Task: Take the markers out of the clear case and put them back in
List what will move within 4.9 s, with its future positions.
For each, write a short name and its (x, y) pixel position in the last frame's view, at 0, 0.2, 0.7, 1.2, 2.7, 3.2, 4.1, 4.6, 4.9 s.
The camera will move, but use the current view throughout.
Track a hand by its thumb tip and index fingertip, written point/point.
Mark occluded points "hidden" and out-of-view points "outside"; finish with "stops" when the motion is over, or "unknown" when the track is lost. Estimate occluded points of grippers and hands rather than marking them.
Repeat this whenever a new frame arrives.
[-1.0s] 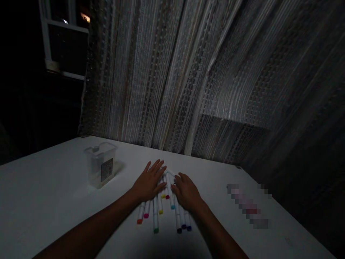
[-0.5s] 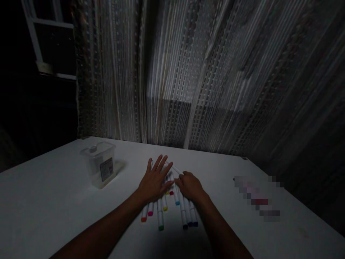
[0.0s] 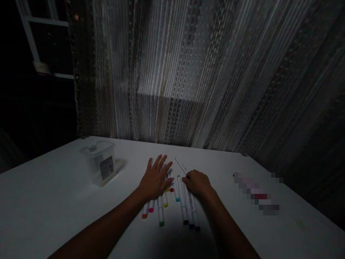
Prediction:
red-capped marker: (171, 187) (172, 187) (171, 180) (171, 180) (171, 174) (172, 183) (171, 194) stops
orange-capped marker: (146, 209) (146, 209) (145, 208) (145, 207) (149, 202) stops
light green-capped marker: (161, 209) (161, 210) (160, 209) (160, 206) (161, 202) (158, 205) stops
dark green-capped marker: hidden hidden hidden (136, 173) (144, 204) stops
lemon yellow-capped marker: hidden hidden (167, 188) (167, 182) (170, 196) (168, 199) (166, 201) (166, 198) (167, 198)
light blue-capped marker: (176, 189) (176, 189) (176, 189) (176, 189) (176, 191) (175, 189) (174, 182) stops
black-capped marker: (182, 201) (182, 201) (182, 201) (182, 201) (180, 201) (181, 201) (179, 190) stops
purple-capped marker: (188, 208) (189, 208) (190, 207) (189, 204) (187, 209) (186, 209) (185, 195) stops
dark blue-capped marker: (194, 212) (197, 216) (197, 215) (199, 216) (198, 219) (197, 219) (195, 210) (190, 204) (190, 202)
left hand: (172, 179)/(172, 162) (171, 178)/(171, 163) (170, 179)/(169, 166) (166, 176)/(163, 166) (171, 178)/(172, 175) (172, 182)/(174, 173) (177, 190)/(177, 179) (173, 182)/(170, 170) (174, 183)/(173, 173)
right hand: (184, 177)/(187, 180) (182, 178)/(185, 180) (183, 177)/(187, 179) (181, 175)/(185, 175) (175, 177)/(174, 171) (174, 177)/(173, 170) (190, 176)/(190, 177) (185, 176)/(185, 176) (181, 176)/(185, 172)

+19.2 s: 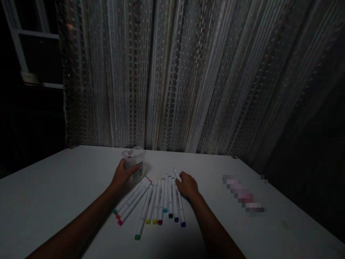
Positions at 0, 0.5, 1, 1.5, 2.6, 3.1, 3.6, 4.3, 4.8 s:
red-capped marker: (162, 201) (162, 201) (162, 201) (162, 201) (162, 201) (162, 201) (162, 201) (171, 204) (170, 203)
orange-capped marker: (133, 201) (145, 192) (146, 194) (141, 194) (139, 148) (150, 159) (160, 189) (163, 190) (158, 197)
dark green-capped marker: (130, 196) (130, 196) (146, 181) hidden (149, 189) stops
yellow-capped marker: (151, 204) (151, 204) (151, 204) (151, 204) (151, 204) (151, 204) (151, 204) (161, 217) (151, 216)
lemon yellow-capped marker: (157, 201) (157, 201) (157, 201) (157, 201) (157, 201) (157, 201) (157, 201) (167, 209) (162, 205)
left hand: (140, 165)/(133, 159) (140, 208)/(138, 193) (152, 191)/(151, 189) (148, 181)/(147, 182) (144, 148)/(140, 147) (143, 166)/(139, 163) (155, 209)/(161, 203) (162, 208)/(170, 201) (162, 200)/(166, 196)

